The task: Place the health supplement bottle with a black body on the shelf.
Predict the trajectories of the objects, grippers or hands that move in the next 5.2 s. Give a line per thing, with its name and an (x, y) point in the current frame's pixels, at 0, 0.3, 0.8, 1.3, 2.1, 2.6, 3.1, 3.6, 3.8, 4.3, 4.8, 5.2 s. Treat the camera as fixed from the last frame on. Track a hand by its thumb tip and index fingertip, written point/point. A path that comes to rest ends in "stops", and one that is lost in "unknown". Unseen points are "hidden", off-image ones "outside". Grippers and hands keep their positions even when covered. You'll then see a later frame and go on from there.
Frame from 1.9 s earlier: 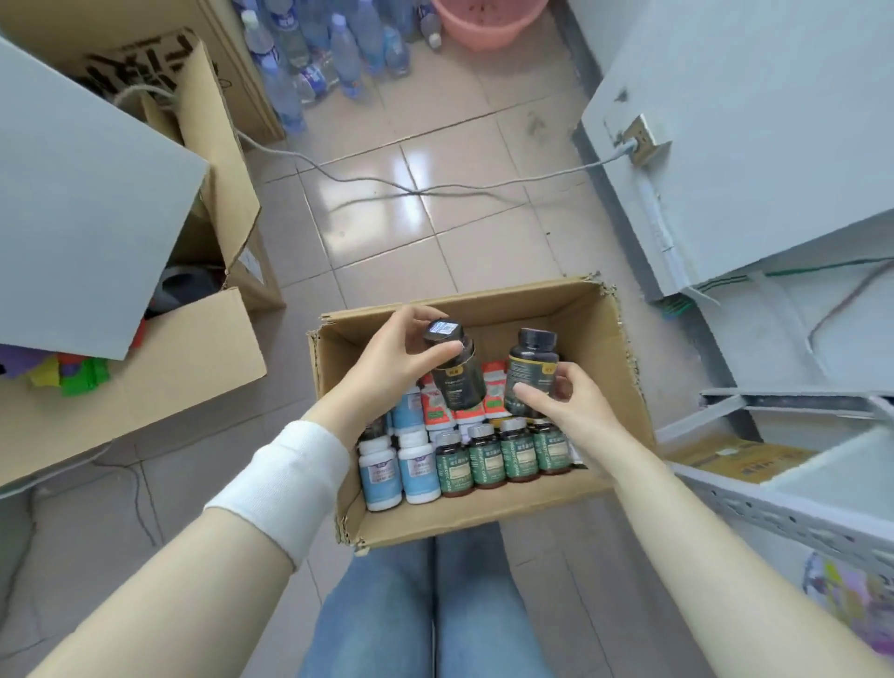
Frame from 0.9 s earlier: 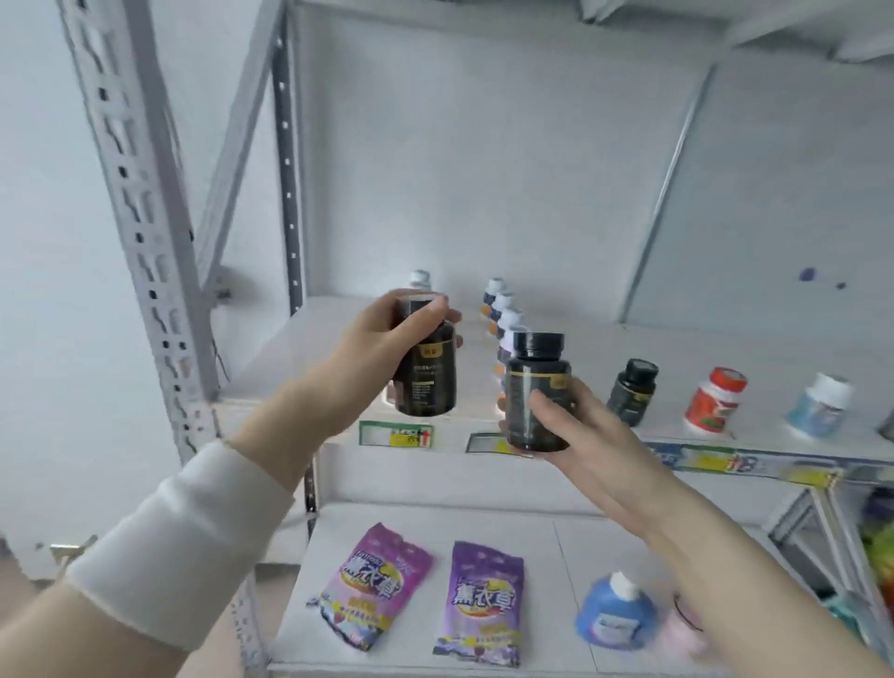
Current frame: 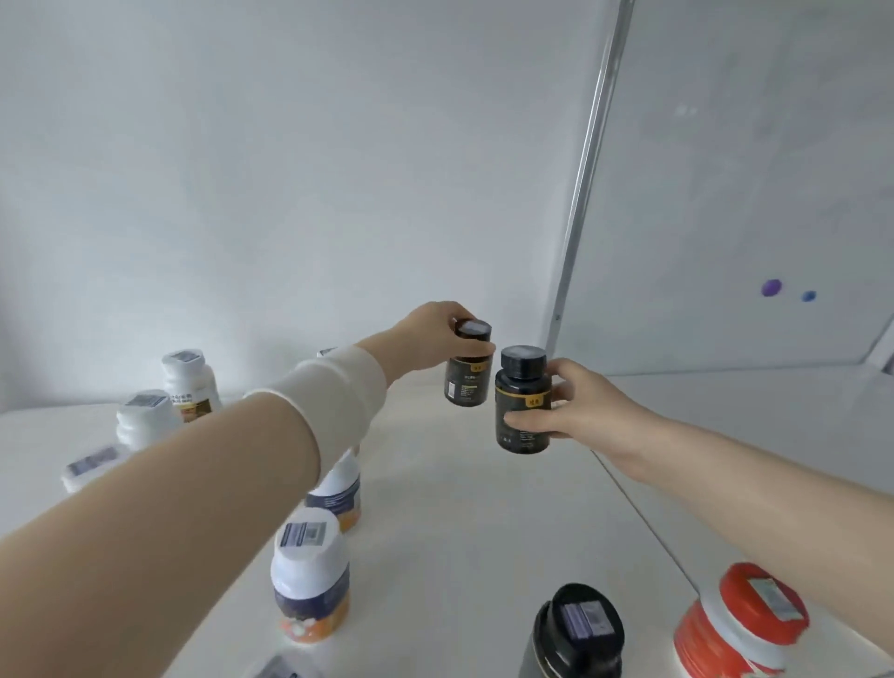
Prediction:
black supplement bottle: (522, 401) (492, 401) (478, 407) (477, 407) hidden hidden hidden hidden hidden hidden hidden hidden
left hand: (492, 344)/(480, 329) (488, 357)/(475, 347) (480, 360)/(468, 344) (483, 355)/(465, 328) (21, 662)/(25, 467) unknown
right hand: (501, 420)/(516, 376) (474, 419)/(490, 381) (459, 425)/(482, 389) (468, 423)/(493, 383) (356, 648)/(365, 502) unknown

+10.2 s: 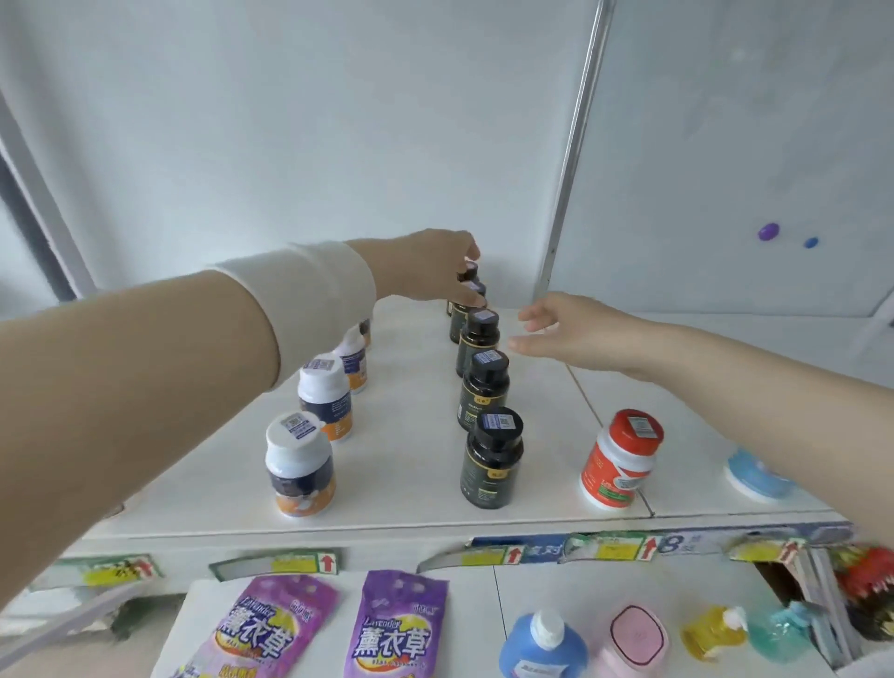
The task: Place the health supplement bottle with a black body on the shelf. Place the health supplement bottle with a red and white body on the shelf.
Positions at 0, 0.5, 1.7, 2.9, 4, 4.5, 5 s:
red and white supplement bottle: hidden hidden outside outside (384, 535) (550, 280) (535, 291)
red and white supplement bottle: hidden hidden outside outside outside (659, 310) (557, 325)
left hand: (485, 298)/(476, 255) outside outside outside (390, 459)/(404, 452) (591, 241)/(569, 242) (558, 282)/(538, 276)
right hand: (500, 340)/(513, 315) (197, 519)/(221, 423) outside outside outside/(646, 649) (638, 322)/(641, 293) (543, 335)/(554, 307)

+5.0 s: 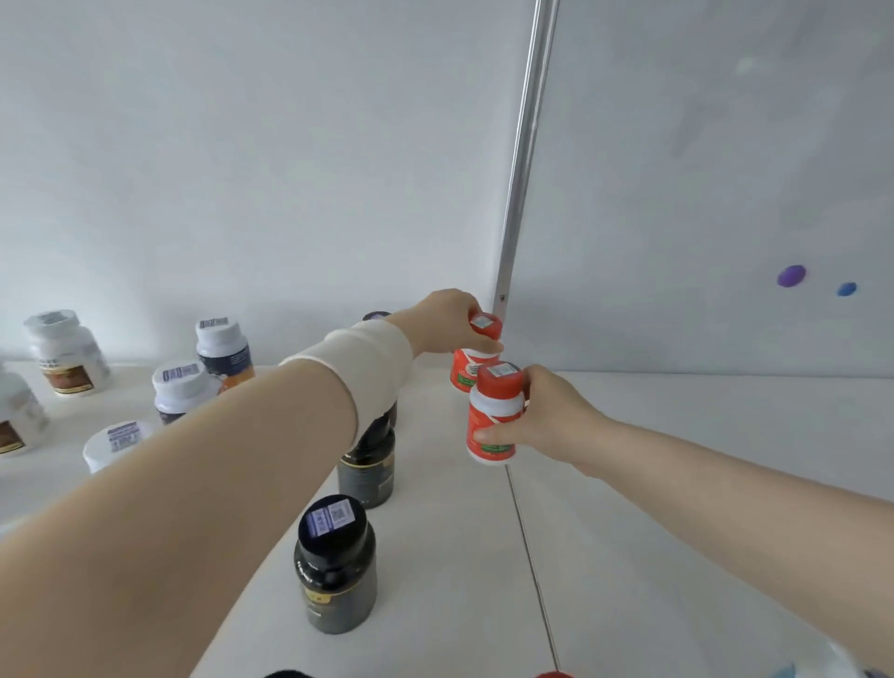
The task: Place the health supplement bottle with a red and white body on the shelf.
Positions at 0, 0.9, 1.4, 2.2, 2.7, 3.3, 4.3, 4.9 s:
left hand: (502, 344)/(481, 330) (493, 338)/(476, 304) (362, 391)/(364, 316) unknown
right hand: (470, 433)/(493, 383) (462, 432)/(471, 392) (483, 500)/(524, 408) unknown

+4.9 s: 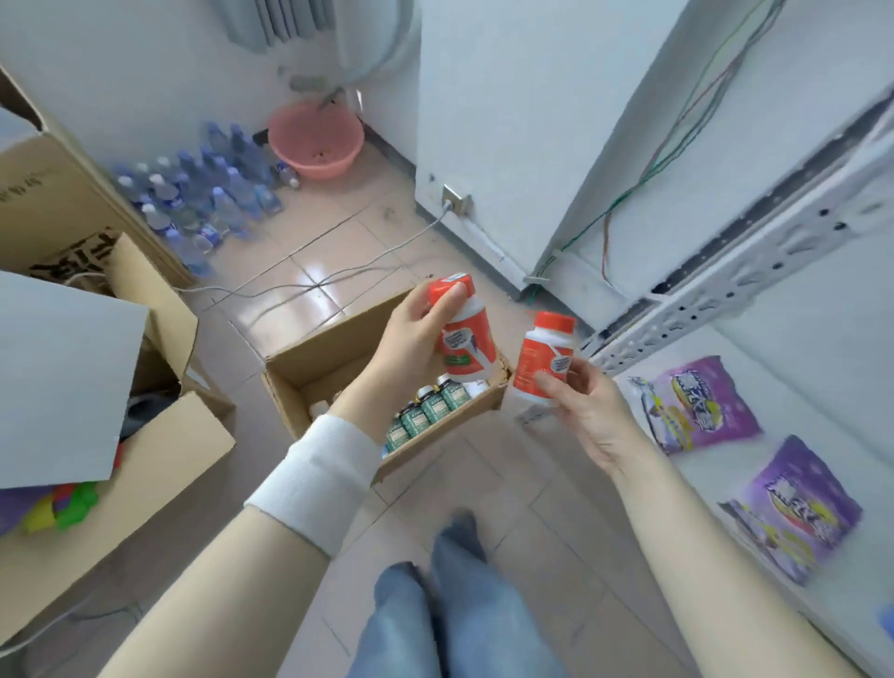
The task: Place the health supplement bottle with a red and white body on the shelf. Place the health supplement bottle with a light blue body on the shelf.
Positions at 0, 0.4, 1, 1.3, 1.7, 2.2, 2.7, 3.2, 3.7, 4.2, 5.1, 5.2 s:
red and white supplement bottle: (462, 328) outside hidden hidden outside outside outside stops
red and white supplement bottle: (543, 358) outside hidden hidden outside outside outside stops
left hand: (462, 290)/(470, 289) outside unknown
right hand: (531, 379)/(537, 360) outside unknown

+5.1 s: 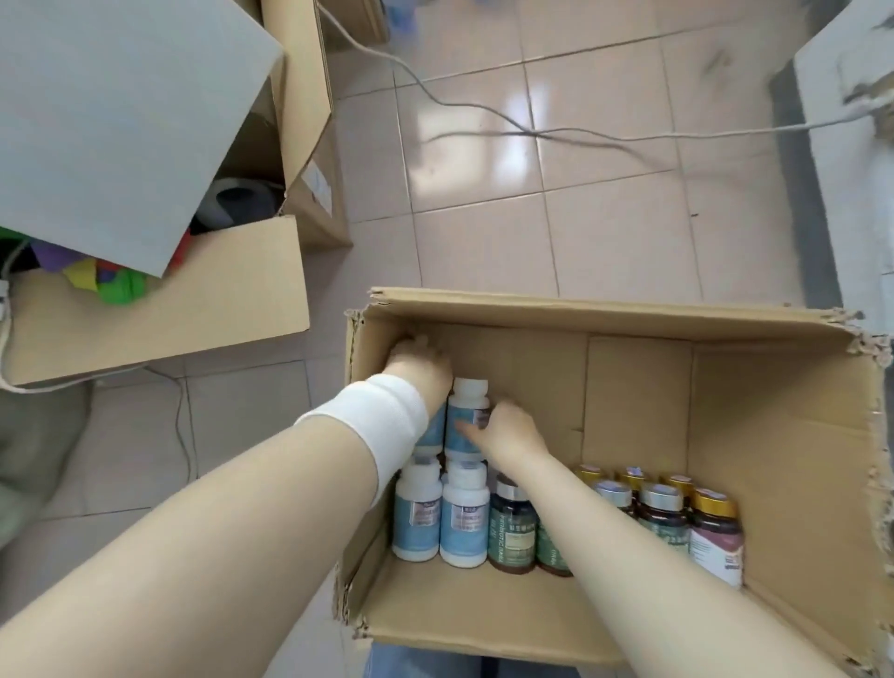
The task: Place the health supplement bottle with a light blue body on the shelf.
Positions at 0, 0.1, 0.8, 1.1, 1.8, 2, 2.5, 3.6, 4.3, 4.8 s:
light blue supplement bottle: (432, 424) (430, 426) (508, 403) hidden hidden hidden hidden hidden hidden hidden
light blue supplement bottle: (468, 418) (466, 417) (631, 437) hidden hidden hidden hidden hidden hidden hidden
left hand: (432, 378)/(435, 353) (430, 387)/(434, 361) (560, 405)/(551, 346) unknown
right hand: (453, 419)/(480, 415) (448, 418)/(477, 408) (608, 426)/(627, 416) unknown

